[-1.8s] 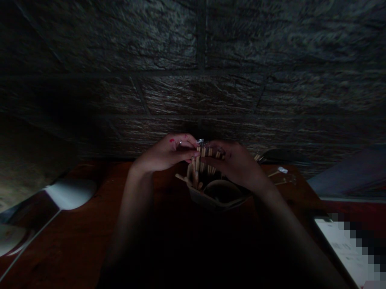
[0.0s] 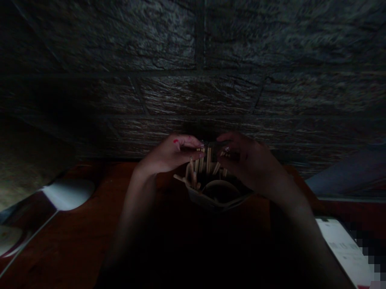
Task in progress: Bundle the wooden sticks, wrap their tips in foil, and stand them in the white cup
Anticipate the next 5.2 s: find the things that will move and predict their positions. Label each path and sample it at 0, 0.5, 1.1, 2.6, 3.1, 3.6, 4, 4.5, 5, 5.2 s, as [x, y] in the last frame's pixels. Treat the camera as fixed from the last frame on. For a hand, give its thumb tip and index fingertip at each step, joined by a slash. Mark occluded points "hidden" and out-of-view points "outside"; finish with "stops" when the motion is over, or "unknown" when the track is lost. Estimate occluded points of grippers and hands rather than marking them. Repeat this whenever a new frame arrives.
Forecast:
bundle of foil-tipped wooden sticks: [207, 159] [207, 160] [203, 161] [203, 155] [201, 161] [205, 161] [202, 158] [198, 156] [199, 158] [201, 160]
left hand: [205, 157]/[205, 151] [205, 155]/[205, 151] [203, 155]/[205, 152] [205, 153]/[205, 152] [205, 155]/[205, 154] [205, 156]/[206, 153] [206, 156]/[206, 154] [204, 150]/[199, 146] stops
right hand: [221, 156]/[215, 143] [215, 153]/[210, 141] [198, 172]/[199, 167] [197, 177]/[192, 187] [207, 164]/[201, 166] [211, 155]/[207, 145] [201, 161]/[203, 152] [203, 155]/[199, 153] [205, 154]/[202, 160] [209, 154]/[204, 161]

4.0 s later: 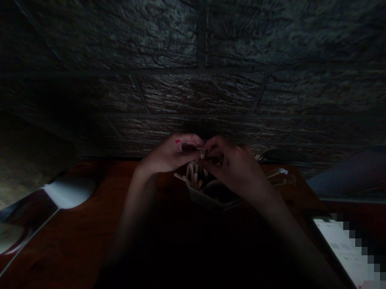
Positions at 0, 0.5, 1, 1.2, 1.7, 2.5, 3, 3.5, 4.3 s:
bundle of foil-tipped wooden sticks: [203, 157] [200, 155] [201, 158] [203, 160] [206, 155] [205, 152] [199, 156] [176, 173] [176, 173]
bundle of plain round wooden sticks: [192, 177] [192, 177] [192, 177] [192, 177] [192, 177] [192, 177] [192, 177] [198, 184] [201, 168]
left hand: [207, 155]/[207, 153] [205, 149]/[200, 145] [204, 153]/[202, 147] [202, 152]/[201, 147] [204, 154]/[204, 148] [202, 156]/[206, 153] [182, 168]/[191, 159] [183, 199]/[202, 178] [194, 181]/[198, 179]
right hand: [202, 161]/[204, 151] [204, 154]/[200, 152] [206, 154]/[204, 159] [210, 153]/[205, 160] [212, 152]/[209, 157] [213, 156]/[210, 160] [209, 156]/[208, 152] [228, 161]/[225, 143] [199, 175]/[196, 169]

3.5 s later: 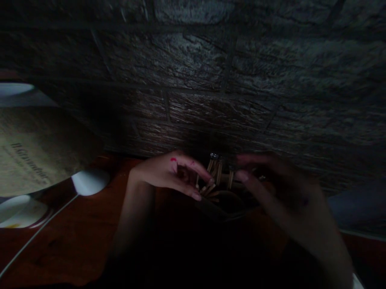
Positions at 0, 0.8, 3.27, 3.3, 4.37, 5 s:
bundle of plain round wooden sticks: [209, 191] [212, 177] [216, 176] [215, 176] [204, 185] [209, 185]
left hand: [198, 202]/[214, 186] [207, 188]/[210, 186] [214, 198]/[208, 209] [214, 198]/[208, 209] [204, 200]/[208, 198] [205, 204]/[208, 203]
right hand: [240, 176]/[238, 160] [213, 184]/[210, 178] [214, 193]/[211, 185] [214, 193]/[211, 185] [207, 202]/[211, 207] [210, 199]/[206, 195]

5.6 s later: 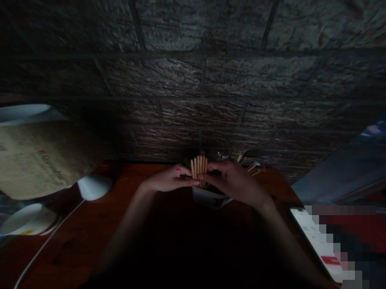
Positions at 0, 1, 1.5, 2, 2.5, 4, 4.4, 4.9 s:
bundle of foil-tipped wooden sticks: [203, 155] [203, 155] [203, 155] [203, 155] [203, 155] [195, 159] [193, 159] [192, 160]
left hand: [198, 184]/[201, 186] [199, 181]/[202, 184] [200, 180]/[204, 183] [199, 182]/[204, 185] [200, 194]/[205, 188] [199, 197]/[206, 187] [200, 199]/[208, 187] [199, 195]/[202, 188]
right hand: [200, 176]/[199, 179] [201, 174]/[199, 177] [198, 172]/[196, 173] [195, 172]/[196, 175] [192, 173]/[196, 178] [191, 178]/[194, 184] [190, 179]/[194, 184] [190, 181]/[194, 186]

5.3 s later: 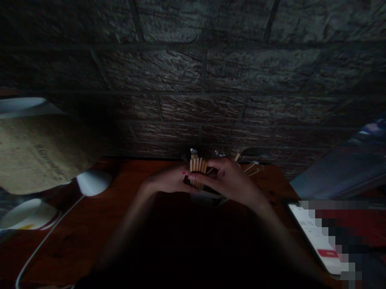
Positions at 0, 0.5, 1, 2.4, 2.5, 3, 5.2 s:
bundle of foil-tipped wooden sticks: [194, 153] [194, 153] [194, 153] [202, 157] [202, 157] [214, 157] [205, 139]
left hand: [199, 193]/[208, 181] [188, 192]/[197, 181] [180, 167]/[176, 167] [195, 163]/[197, 157] [196, 162]/[196, 156] [199, 155]/[198, 146] [208, 154]/[208, 149]
right hand: [191, 177]/[190, 174] [215, 175]/[212, 157] [215, 162]/[215, 147] [203, 161]/[196, 156] [204, 160]/[197, 155] [209, 154]/[206, 154] [212, 159]/[205, 153]

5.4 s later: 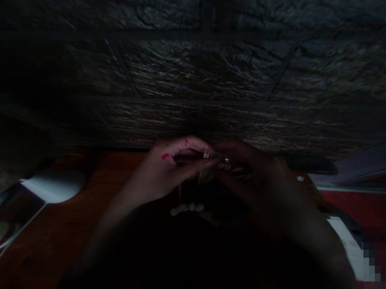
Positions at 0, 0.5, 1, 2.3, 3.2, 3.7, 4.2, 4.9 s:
bundle of foil-tipped wooden sticks: [211, 169] [212, 170] [207, 170] [203, 170] [203, 169] [202, 170] [201, 170] [199, 169]
left hand: [213, 163]/[215, 155] [211, 163]/[211, 154] [205, 167]/[207, 160] [205, 170]/[206, 172] [203, 172]/[207, 165] unknown
right hand: [218, 170]/[209, 150] [224, 165]/[220, 141] [217, 169]/[209, 148] [210, 170]/[203, 163] [209, 169]/[203, 164] [209, 168]/[203, 162] [209, 169]/[202, 161] [206, 172]/[199, 156]

